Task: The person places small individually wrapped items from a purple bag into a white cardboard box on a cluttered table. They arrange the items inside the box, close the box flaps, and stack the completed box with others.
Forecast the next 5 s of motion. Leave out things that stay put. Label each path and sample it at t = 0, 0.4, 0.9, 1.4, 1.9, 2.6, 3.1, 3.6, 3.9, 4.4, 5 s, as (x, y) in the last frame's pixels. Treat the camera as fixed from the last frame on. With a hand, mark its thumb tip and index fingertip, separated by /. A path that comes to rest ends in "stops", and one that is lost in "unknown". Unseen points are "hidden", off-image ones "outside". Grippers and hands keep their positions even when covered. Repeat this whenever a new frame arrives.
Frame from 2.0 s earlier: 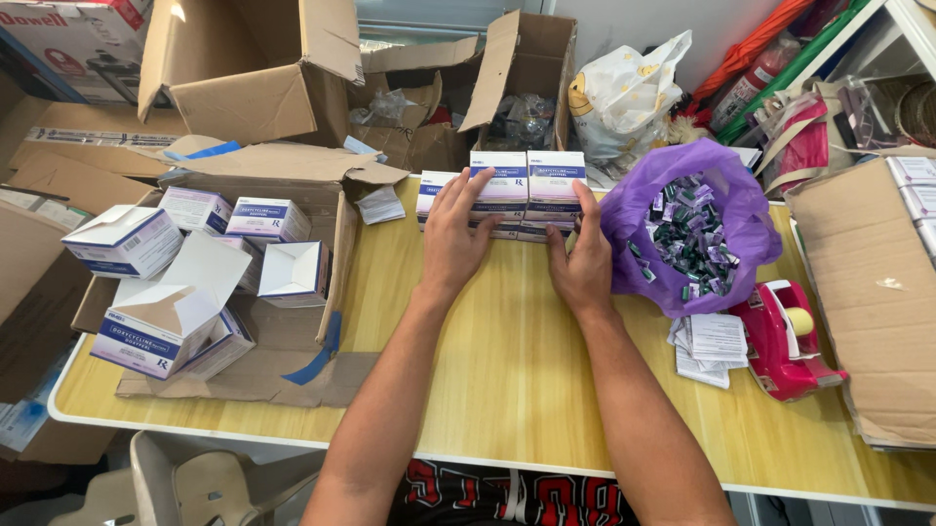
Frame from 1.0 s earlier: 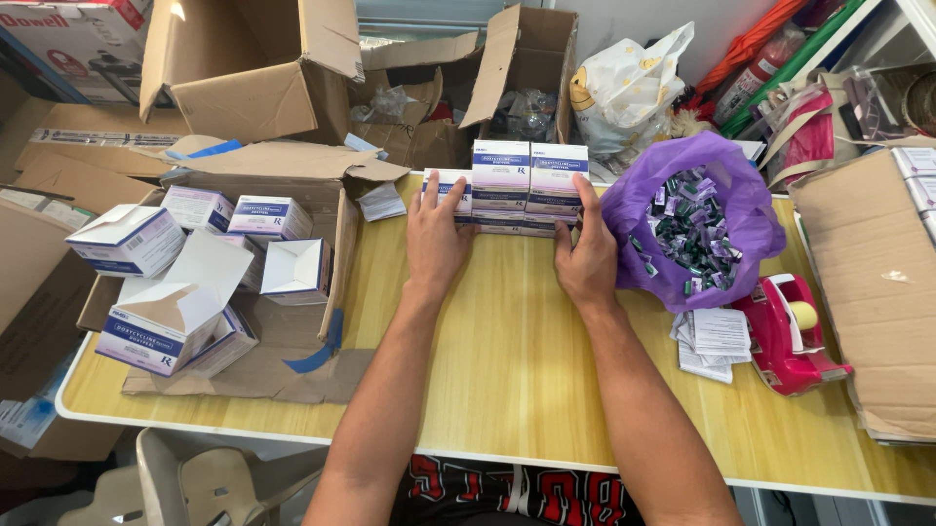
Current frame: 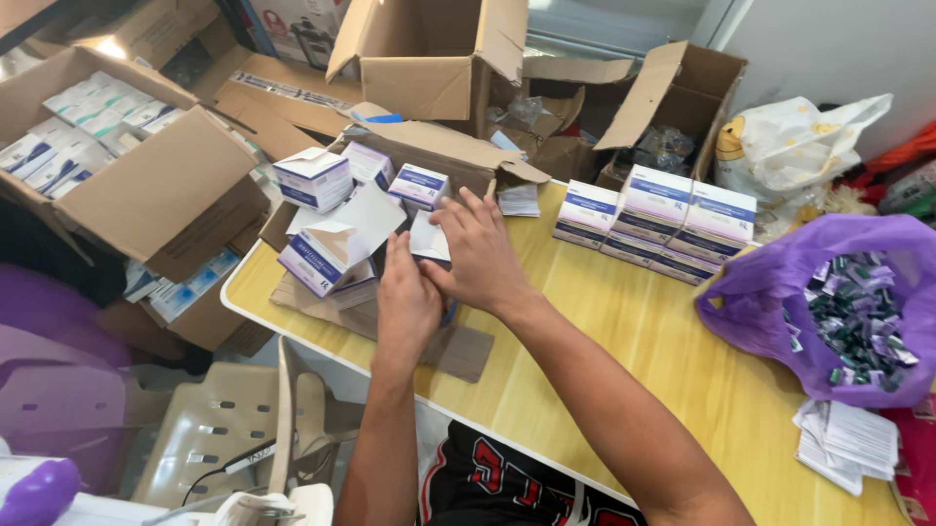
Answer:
white and purple medicine box: (430, 238) (449, 211) (683, 288) (682, 322) (675, 311) (688, 321) (674, 300) (670, 306) (657, 275) (689, 319) (679, 329)
left hand: (416, 270)/(403, 231) (433, 273)/(421, 220) (690, 336)/(709, 251) (694, 354)/(702, 288) (685, 350)/(684, 280) (686, 346)/(706, 284) (683, 334)/(680, 265) (691, 317)/(674, 258) (665, 280)/(649, 233) (698, 323)/(681, 291) (671, 315)/(695, 266)
right hand: (429, 266)/(436, 224) (440, 251)/(465, 199) (668, 350)/(741, 298) (692, 343)/(721, 290) (681, 344)/(720, 305) (683, 351)/(733, 305) (711, 327)/(759, 346) (734, 323)/(752, 308) (763, 318)/(764, 290) (720, 325)/(739, 285) (704, 322)/(714, 310)

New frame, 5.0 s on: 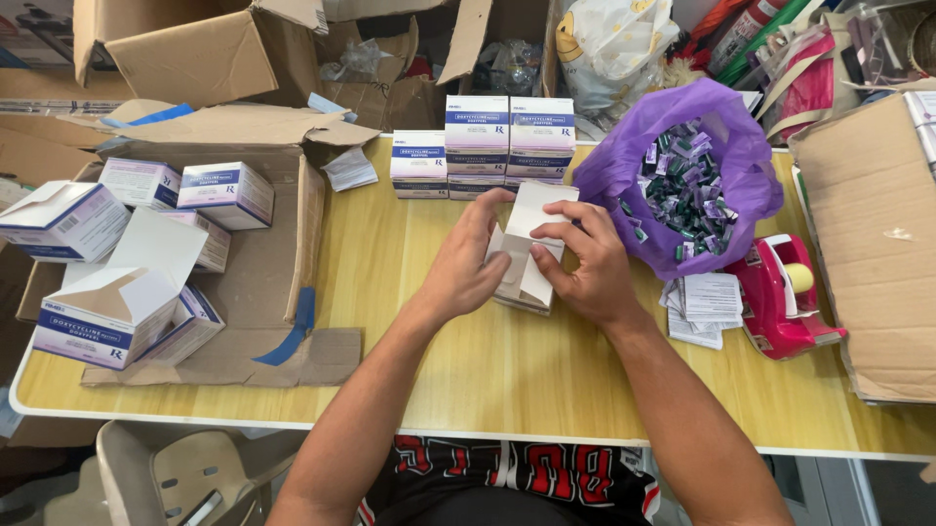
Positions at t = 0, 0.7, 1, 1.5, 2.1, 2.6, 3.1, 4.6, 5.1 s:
white and purple medicine box: (528, 260) (526, 265) (526, 265) (526, 258) (518, 251) (513, 250) (509, 248) (513, 258) (514, 257)
left hand: (502, 254)/(507, 197) (508, 263)/(505, 225) (505, 262)/(504, 226) (497, 251)/(505, 226) (491, 246)/(491, 225) (489, 239)/(485, 219) (472, 236)/(470, 225) (496, 235)/(472, 226) (497, 242)/(480, 239)
right hand: (533, 251)/(538, 235) (541, 250)/(550, 222) (537, 248)/(546, 223) (522, 257)/(544, 207) (509, 276)/(527, 222) (527, 265)/(540, 216) (548, 239)/(555, 225) (540, 246)/(550, 227) (542, 249)/(542, 227)

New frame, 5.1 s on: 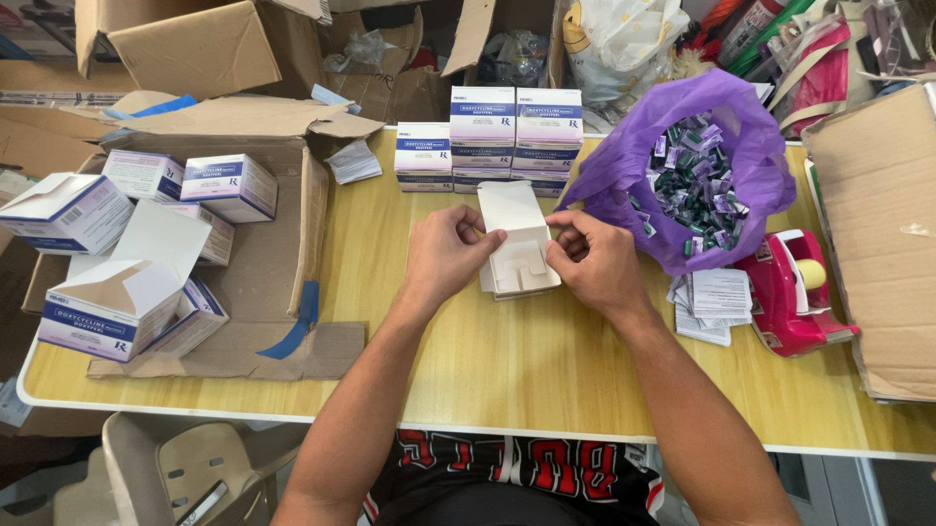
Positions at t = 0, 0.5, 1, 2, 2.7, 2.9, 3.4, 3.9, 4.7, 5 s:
white and purple medicine box: (518, 251) (520, 237) (517, 224) (518, 222) stops
left hand: (501, 237)/(484, 234) (495, 217)/(487, 208) (487, 209)/(484, 201) (487, 219)/(485, 200) (613, 197)/(632, 169) (709, 197)/(729, 132) (672, 221)/(680, 157) (662, 213)/(681, 149) (683, 210)/(686, 155) (692, 199)/(697, 150)
right hand: (547, 244)/(547, 221) (547, 234)/(558, 214) (560, 219)/(571, 206) (550, 230)/(556, 212) (649, 202)/(651, 181) (699, 195)/(724, 153) (685, 232)/(720, 145) (691, 230)/(711, 142) (686, 214)/(709, 164) (691, 199)/(717, 165)

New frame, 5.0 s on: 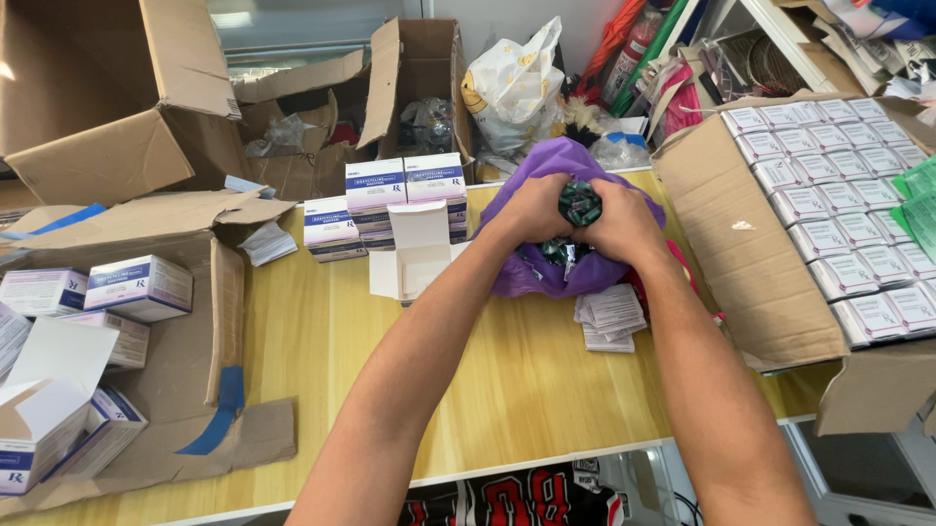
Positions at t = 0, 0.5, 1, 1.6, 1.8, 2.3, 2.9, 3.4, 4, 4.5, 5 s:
handful of small green and white packets: (579, 203) (579, 194) (431, 333) (347, 381) (335, 391) (322, 394) stops
small green and white packet: hidden hidden hidden hidden hidden hidden hidden hidden (376, 345) (406, 253) (418, 272)
small green and white packet: hidden hidden hidden hidden hidden hidden hidden hidden (455, 337) (440, 251) (399, 289)
left hand: (572, 231)/(570, 188) (569, 209)/(569, 174) (475, 319)/(459, 279) (409, 368)/(409, 334) (394, 363)/(412, 338) (375, 430)/(342, 353) (376, 400)/(352, 374) (371, 359)/(372, 341) (368, 350)/(370, 340) (386, 258)/(385, 247) (410, 372)/(406, 344)
right hand: (568, 232)/(584, 201) (569, 218)/(585, 186) (471, 312)/(477, 281) (420, 376)/(420, 325) (423, 370)/(415, 317) (458, 325)/(453, 305) (466, 366)/(477, 316) (481, 341)/(478, 312) (465, 342)/(459, 327) (448, 263)/(449, 252) (438, 361)/(433, 334)

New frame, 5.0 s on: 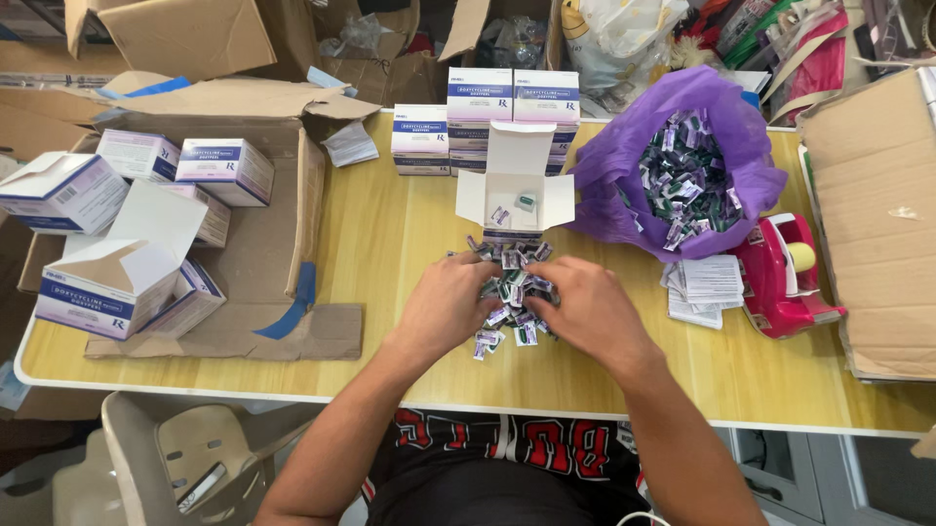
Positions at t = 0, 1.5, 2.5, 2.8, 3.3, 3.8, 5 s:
left hand: (498, 305)/(496, 277) (500, 314)/(499, 303) (496, 324)/(493, 303) (493, 306)/(493, 301) (503, 228)/(502, 208) (489, 327)/(486, 320) (490, 340)/(492, 337)
right hand: (531, 298)/(529, 269) (524, 310)/(525, 295) (523, 327)/(529, 301) (523, 310)/(528, 300) (530, 228)/(534, 217) (514, 329)/(519, 299) (519, 332)/(525, 304)

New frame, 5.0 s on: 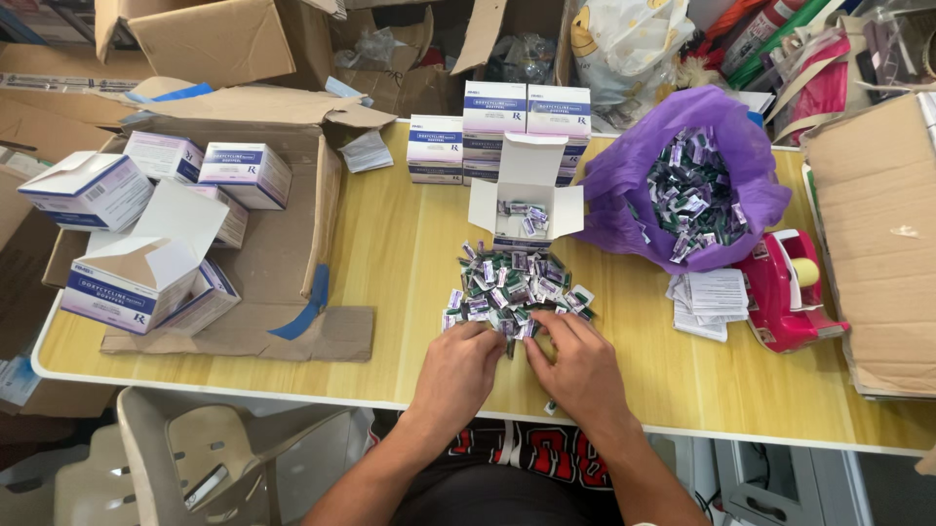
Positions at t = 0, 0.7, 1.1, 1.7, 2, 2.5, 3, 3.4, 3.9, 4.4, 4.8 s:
left hand: (499, 347)/(501, 344) (516, 248)/(511, 223) (513, 331)/(512, 317) (511, 226)/(509, 209) (506, 329)/(495, 293) (495, 353)/(496, 329) (518, 239)/(521, 223) (467, 380)/(461, 354) (503, 347)/(509, 335) (512, 283)/(516, 262) (474, 332)/(474, 320)
right hand: (528, 340)/(534, 313) (530, 266)/(554, 224) (528, 334)/(534, 310) (539, 242)/(552, 229) (525, 324)/(539, 292) (540, 365)/(539, 345) (545, 242)/(562, 216) (568, 359)/(575, 332) (522, 370)/(522, 359) (553, 295)/(557, 279) (564, 343)/(560, 326)

